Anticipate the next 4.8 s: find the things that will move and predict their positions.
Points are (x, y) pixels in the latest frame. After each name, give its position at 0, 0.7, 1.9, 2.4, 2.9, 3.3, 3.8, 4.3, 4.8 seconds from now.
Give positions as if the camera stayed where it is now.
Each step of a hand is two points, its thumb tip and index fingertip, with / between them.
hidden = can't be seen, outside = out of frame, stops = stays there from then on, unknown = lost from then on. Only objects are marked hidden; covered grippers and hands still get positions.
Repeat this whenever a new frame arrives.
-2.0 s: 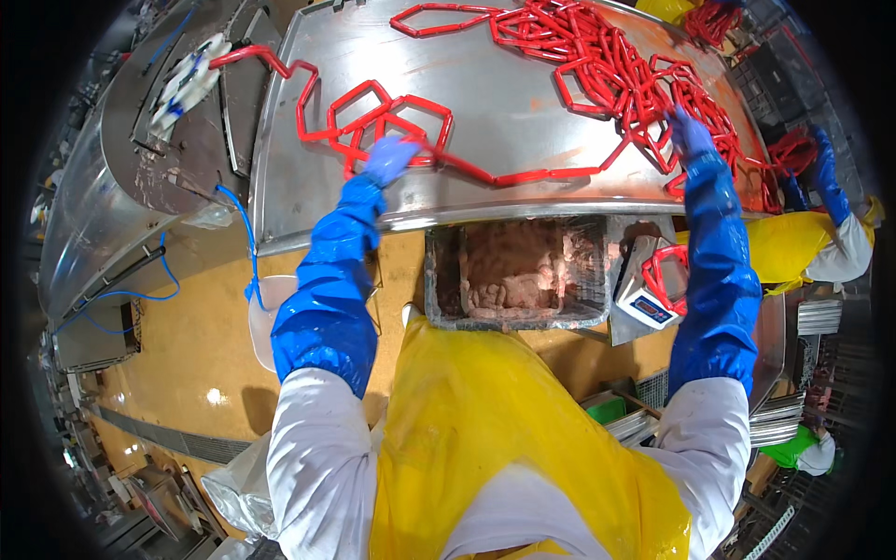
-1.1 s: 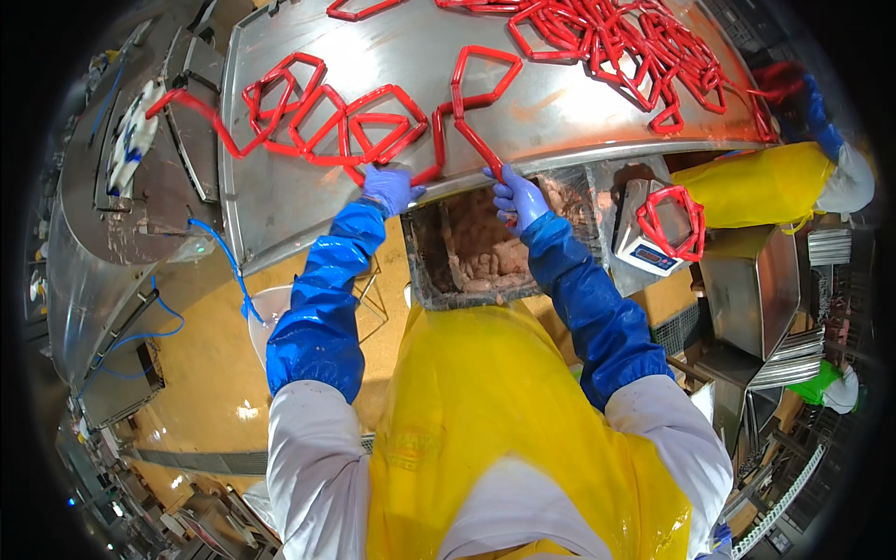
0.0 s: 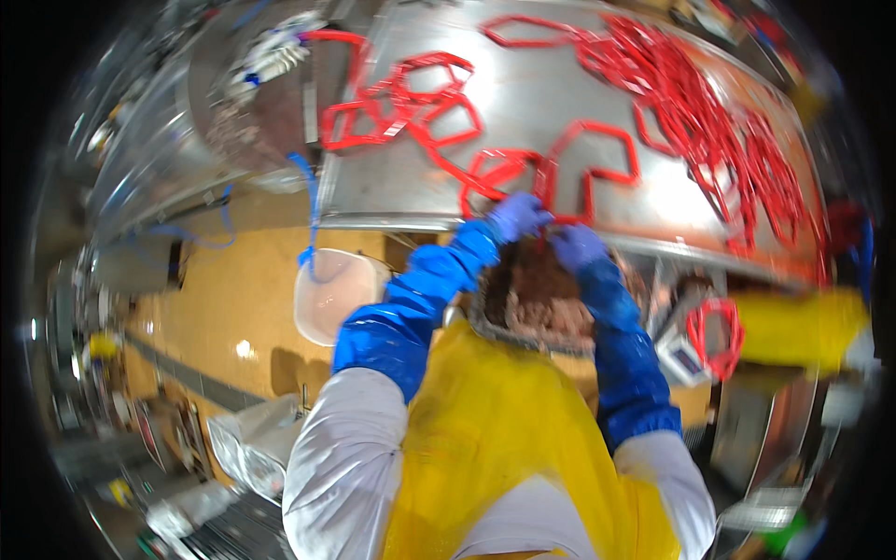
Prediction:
long chain of red sausages: (448, 129) (430, 132) (437, 133) (424, 123) (429, 131) (457, 127) (432, 115) stops
left hand: (549, 218)/(539, 217) (552, 227)/(540, 240) (533, 235)/(536, 229) (499, 173)/(503, 171) (451, 230)/(436, 201) (347, 321)/(338, 316) (360, 323)/(357, 326) (403, 402)/(413, 386) (399, 360)/(396, 356)
right hand: (551, 240)/(552, 228) (545, 250)/(537, 255) (566, 183)/(554, 187) (544, 149)/(542, 150) (517, 53)/(517, 57) (491, 149)/(502, 137) (349, 306)/(357, 309) (440, 380)/(432, 377) (550, 352)/(557, 352)

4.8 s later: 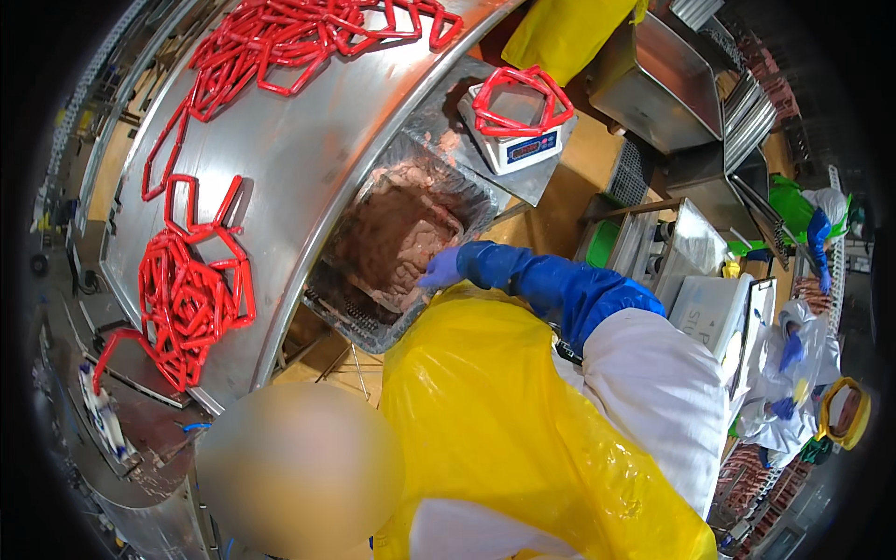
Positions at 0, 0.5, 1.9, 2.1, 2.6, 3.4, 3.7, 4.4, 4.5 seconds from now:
short loop of red sausages: (521, 102) (521, 102) (521, 102) (521, 102) (527, 99) (461, 90) (310, 127) (295, 165) (301, 154)
piece of clear yellowish casing: hidden hidden (506, 195) (509, 192) (546, 180) outside (278, 21) (256, 98) (268, 101)
left hand: (393, 410)/(390, 410) (391, 384)/(391, 383) (476, 220)/(469, 212) (493, 204)/(492, 190) (540, 134)/(535, 128) (410, 8)/(393, 6) outside (259, 102)/(252, 101) (262, 100)/(256, 98)
right hand: (433, 288)/(442, 277) (489, 195)/(494, 192) (543, 146)/(544, 138) (525, 196)/(521, 197) (552, 173)/(548, 182) outside (299, 6)/(299, 5) (267, 103)/(261, 96) (273, 105)/(267, 101)

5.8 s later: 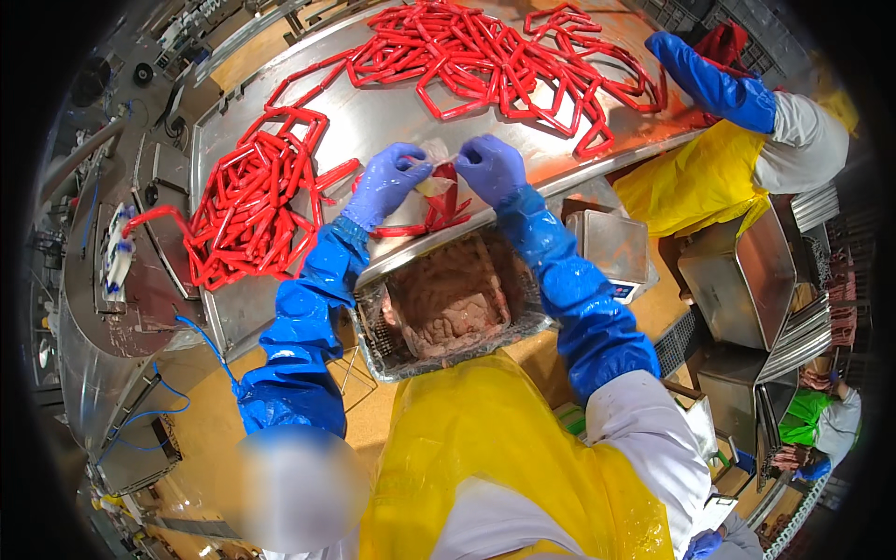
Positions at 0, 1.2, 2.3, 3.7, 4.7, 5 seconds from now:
long chain of red sausages: (252, 207) (252, 207) (252, 207) (252, 207) (252, 207) (254, 231)
piece of clear yellowish casing: (434, 168) (490, 74) hidden hidden hidden hidden
left hand: (430, 167)/(425, 158) (311, 397)/(306, 394) (338, 412)/(331, 407) (324, 388)/(328, 387) (309, 304)/(298, 288) (260, 227)/(247, 216)
right hand: (454, 167)/(457, 156) (447, 230)/(450, 234) (475, 356)/(482, 351) (428, 334)/(433, 333) (413, 343)/(418, 340) (364, 348)/(365, 342)

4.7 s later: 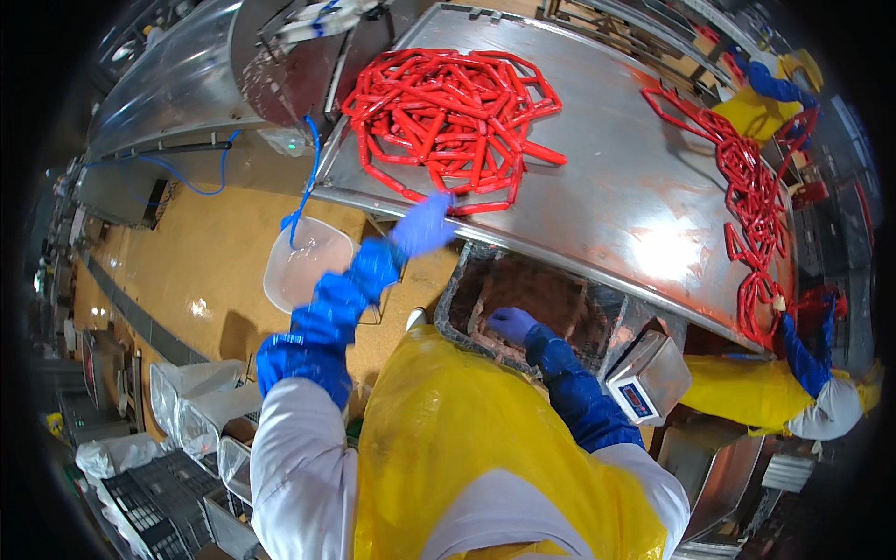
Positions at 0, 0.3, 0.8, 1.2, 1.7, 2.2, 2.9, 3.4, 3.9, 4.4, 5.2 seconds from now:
long chain of red sausages: (448, 119) (430, 125) (439, 123) (438, 135) (436, 136) (431, 142) (438, 136) (448, 121) (457, 127) (451, 132) (458, 123)
left hand: (457, 222)/(458, 202) (455, 127)/(452, 109) (519, 159)/(520, 172) (522, 317)/(514, 337) (514, 327)/(512, 328) (509, 285)/(502, 289) (511, 290)/(499, 282) (499, 179)/(501, 176) (511, 111)/(505, 112) (557, 265)/(559, 267) (589, 220)/(591, 218)
right hand: (489, 323)/(490, 324) (469, 295)/(468, 291) (499, 273)/(495, 274) (510, 329)/(506, 332) (518, 317)/(511, 315) (542, 325)/(555, 317) (537, 337)/(543, 334) (687, 332)/(678, 340) (757, 248)/(745, 246) (572, 264)/(570, 272) (584, 221)/(586, 205)

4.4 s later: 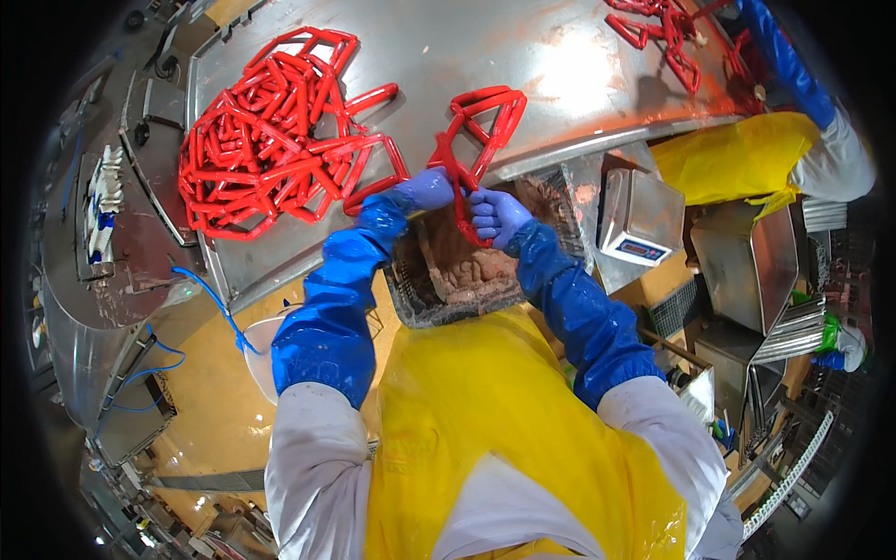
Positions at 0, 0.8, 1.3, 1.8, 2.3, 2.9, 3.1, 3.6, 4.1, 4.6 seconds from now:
long chain of red sausages: (287, 147) (287, 136) (292, 130) (268, 140) (279, 133) (260, 153) (261, 154) (249, 160) (287, 132) (291, 138)
left hand: (466, 191)/(469, 189) (457, 131)/(460, 125) (464, 173)/(463, 184) (398, 133)/(403, 145) (421, 149)/(426, 163) (404, 167)/(411, 168) (397, 158)/(413, 159) (332, 118)/(331, 102) (188, 109)/(189, 107) (243, 147)/(228, 141)
right hand: (476, 185)/(478, 196) (454, 134)/(445, 117) (458, 175)/(454, 188) (471, 227)/(472, 224) (415, 185)/(412, 173) (411, 170)/(412, 169) (411, 165)/(410, 161) (352, 47)/(354, 44) (309, 19)/(315, 12) (491, 148)/(504, 135)

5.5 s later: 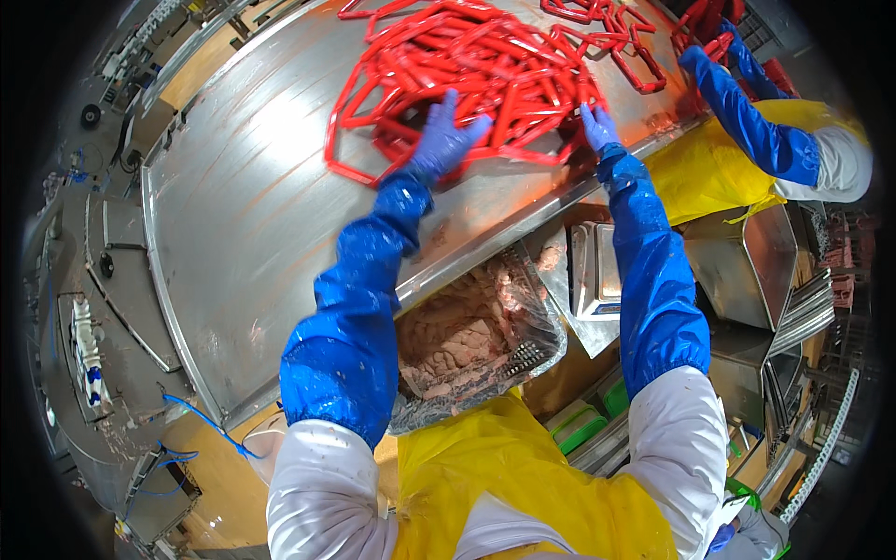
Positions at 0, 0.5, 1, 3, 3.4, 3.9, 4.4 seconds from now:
long chain of red sausages: (462, 84) (514, 55) stops
left hand: (487, 126)/(452, 100) (222, 423)/(218, 425) (200, 398)/(200, 397) (340, 450)/(315, 450) (339, 450)/(312, 449) (341, 450)/(316, 449) (340, 453)/(327, 447)
right hand: (579, 110)/(595, 104) (484, 327)/(481, 317) (399, 387)/(399, 380) (400, 281)/(408, 270) (400, 282)/(408, 269) (401, 280)/(410, 268) (392, 273)/(397, 254)

